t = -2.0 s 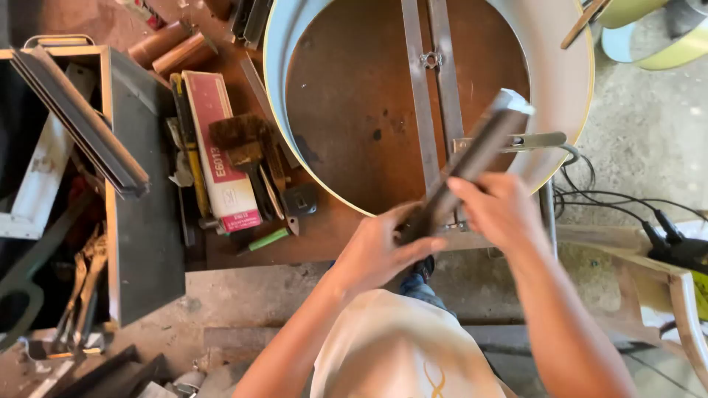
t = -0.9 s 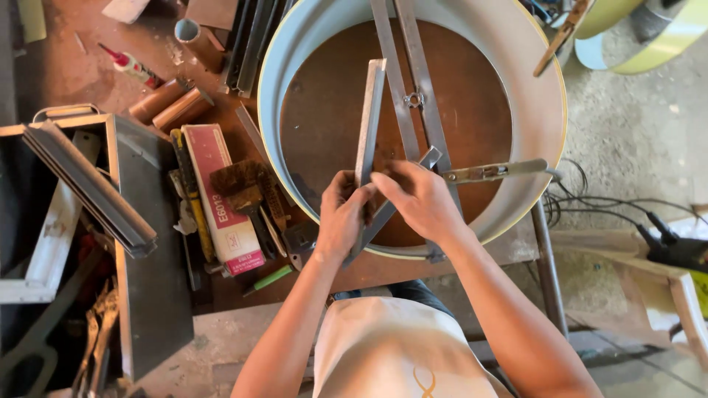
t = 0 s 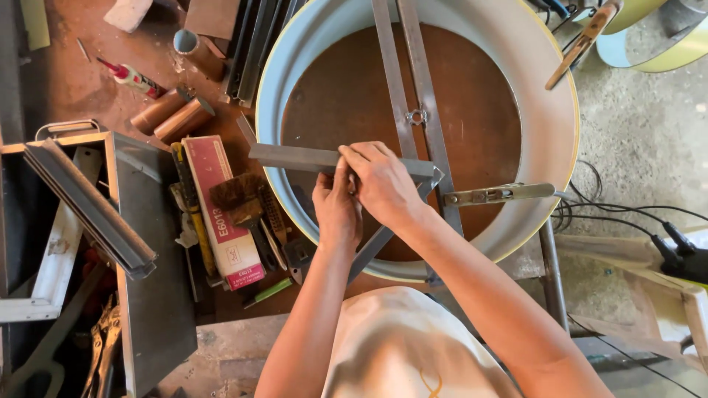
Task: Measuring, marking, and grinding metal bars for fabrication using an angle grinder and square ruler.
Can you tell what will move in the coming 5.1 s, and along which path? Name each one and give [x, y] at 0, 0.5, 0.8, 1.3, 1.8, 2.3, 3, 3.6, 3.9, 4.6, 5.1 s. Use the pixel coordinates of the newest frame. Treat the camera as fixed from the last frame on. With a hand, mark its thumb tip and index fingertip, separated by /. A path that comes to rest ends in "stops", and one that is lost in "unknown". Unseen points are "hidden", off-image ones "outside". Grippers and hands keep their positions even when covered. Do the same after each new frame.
steel angle bar with marked line: [341, 161] [305, 140] [325, 138] stops
left hand: [338, 161]/[342, 161] [326, 136]/[307, 133] [343, 133]/[329, 128] [337, 130]/[330, 126] [332, 130]/[333, 131] [331, 129]/[336, 129] stops
right hand: [359, 177]/[343, 147] [565, 248]/[570, 238] [552, 272]/[556, 267] [536, 290]/[539, 281] [527, 288]/[530, 279] [521, 292]/[526, 284] [521, 294]/[524, 285] [518, 293]/[522, 284] [520, 296]/[523, 288] [518, 299]/[523, 291] [512, 296]/[515, 289]

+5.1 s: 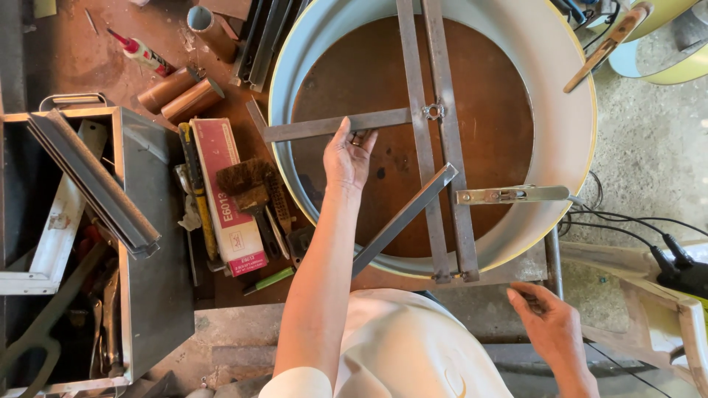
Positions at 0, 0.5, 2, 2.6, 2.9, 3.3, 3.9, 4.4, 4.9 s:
steel angle bar with marked line: [337, 125] [337, 128] outside [166, 396] [289, 329] [383, 279] [285, 252] [332, 150] [305, 147]
green marker pen: [273, 279] [273, 279] [273, 279] [243, 337] [351, 316] [424, 287] [429, 255] [484, 227] [385, 176]
black marker cap: [250, 290] [250, 290] [250, 290] [221, 318] [327, 294] [389, 257] hidden hidden hidden
left hand: [345, 121]/[352, 119] [344, 123]/[350, 121] [158, 385]/[149, 379] [214, 365]/[216, 358] [339, 327]/[338, 325] [423, 271]/[421, 289] [295, 198]/[292, 214] [348, 132]/[338, 149] [310, 125]/[314, 133]
right hand: [514, 295]/[517, 288] [511, 293]/[515, 286] [240, 263]/[248, 262] [248, 367]/[261, 349] [351, 345]/[345, 358] [432, 314]/[444, 306] [432, 277]/[433, 290] [474, 240]/[468, 252] [377, 195]/[387, 162]

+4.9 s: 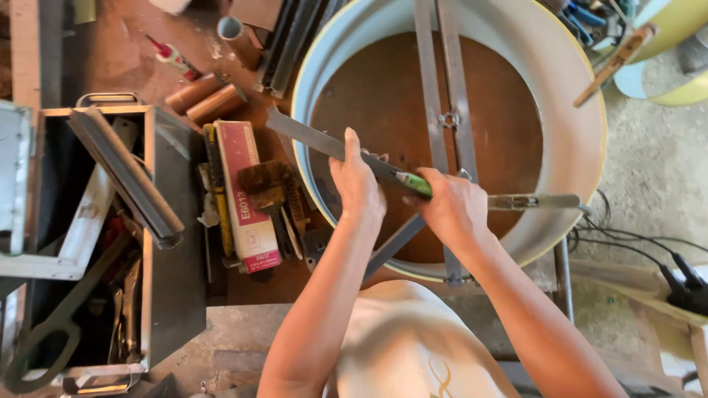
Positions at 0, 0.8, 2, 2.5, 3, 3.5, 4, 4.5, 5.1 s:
steel angle bar with marked line: [341, 150] [351, 131] [360, 131] [356, 133] stops
green marker pen: [414, 182] [542, 175] [515, 185] [518, 173] [523, 171] [530, 173] [537, 180] [540, 187] [531, 181]
left hand: [348, 130]/[348, 138] [366, 119]/[351, 124] [372, 117]/[375, 127] [367, 118]/[371, 126] stops
right hand: [408, 200]/[419, 169] [543, 178]/[548, 155] [515, 195]/[522, 176] [505, 191]/[514, 171] [498, 199]/[519, 161] [507, 195]/[528, 167] [513, 198]/[534, 173] [523, 195]/[533, 176] [518, 188]/[524, 169]

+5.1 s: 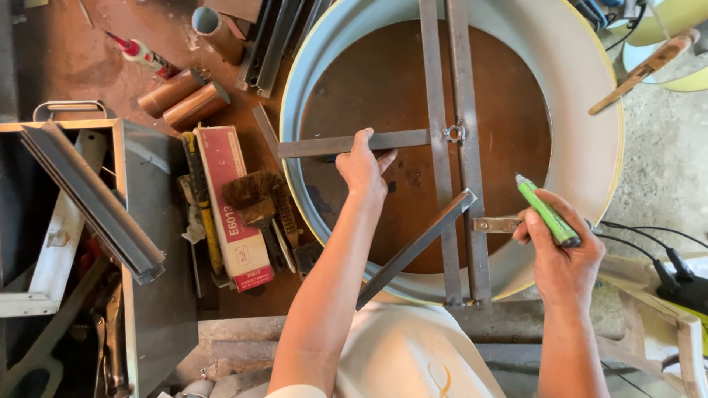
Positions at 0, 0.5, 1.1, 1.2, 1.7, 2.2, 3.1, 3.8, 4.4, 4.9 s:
steel angle bar with marked line: [353, 144] [354, 144] [353, 142] [355, 143] [352, 143] [350, 142] [353, 147] [354, 146] [372, 165] [374, 160]
green marker pen: [547, 211] [539, 210] [487, 153] [472, 146] [450, 131] [448, 125] [527, 157] [573, 215] [577, 217] [584, 232]
left hand: [367, 129]/[371, 137] [368, 129]/[371, 137] [368, 128]/[369, 137] [368, 127]/[370, 137] [366, 129]/[369, 136] [365, 129]/[368, 139] [368, 133]/[373, 143] [358, 130]/[362, 137] [375, 150]/[380, 156] [285, 212]/[291, 208]
right hand: [531, 215]/[538, 193] [528, 211]/[534, 192] [479, 154]/[482, 140] [462, 145]/[465, 134] [438, 132]/[443, 123] [437, 130]/[441, 120] [511, 158]/[508, 147] [561, 214]/[560, 196] [594, 235]/[586, 212] [596, 242]/[582, 224]

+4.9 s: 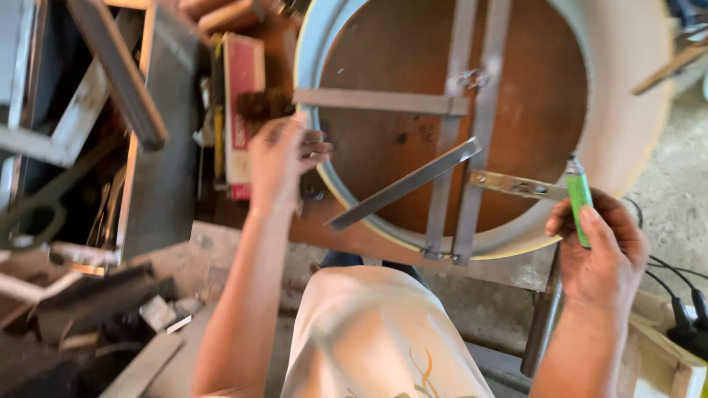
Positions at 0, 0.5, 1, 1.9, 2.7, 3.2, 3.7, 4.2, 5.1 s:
green marker pen: [580, 202] [392, 290] [339, 281] [441, 330] [441, 302] [346, 311] [327, 309] [337, 245] [332, 217]
black marker cap: [356, 98] [356, 98] [356, 98] hidden [371, 186] [334, 254] [314, 269] [330, 224] [339, 187]
left hand: [298, 118]/[305, 122] [297, 214]/[287, 216] [265, 211]/[256, 214] [394, 119]/[394, 107] [358, 185]/[368, 179] [321, 249]/[335, 245] [313, 267]/[325, 265] [336, 223]/[332, 221] [368, 119]/[363, 112]
right hand: [589, 212]/[579, 195] [416, 302]/[409, 276] [354, 289]/[356, 281] [442, 341]/[443, 331] [437, 306]/[439, 284] [353, 301]/[362, 283] [345, 290]/[334, 293] [341, 257]/[344, 256] [410, 182]/[408, 197]

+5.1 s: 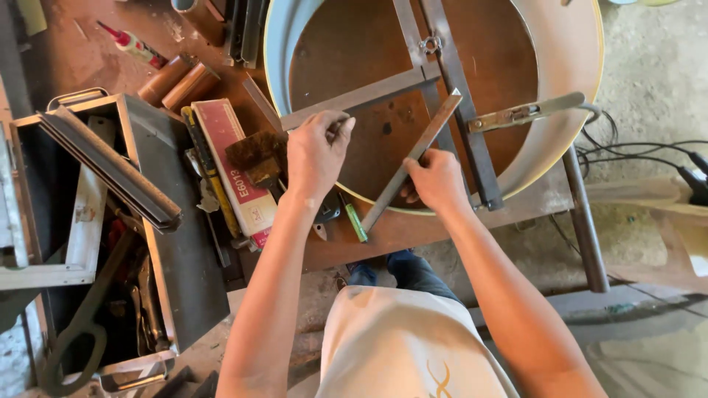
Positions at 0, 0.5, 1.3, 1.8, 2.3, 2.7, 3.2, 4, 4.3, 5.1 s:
steel angle bar with marked line: [361, 97] [361, 97] [361, 97] [361, 97] [374, 112] [390, 96] [407, 125] [420, 143] [423, 151] [423, 166]
plain steel angle bar: [412, 161] [417, 172] [398, 161] [395, 151] [405, 171] [427, 126] [415, 147] [432, 163] [435, 168] [433, 182]
left hand: [349, 121]/[341, 118] [320, 97]/[310, 113] [365, 158]/[380, 165] [365, 156]/[375, 172] [375, 123]/[369, 117] [409, 89]/[403, 100] [409, 136]/[412, 125] [414, 169]/[420, 154] [416, 174]/[422, 159] [420, 185]/[423, 176]
right hand: [406, 162]/[409, 177] [414, 176]/[404, 169] [395, 179]/[408, 179] [412, 141]/[413, 134] [421, 149]/[415, 143] [439, 97]/[433, 91] [426, 122]/[424, 120] [437, 152]/[435, 146] [437, 160]/[438, 154] [434, 175]/[435, 164]

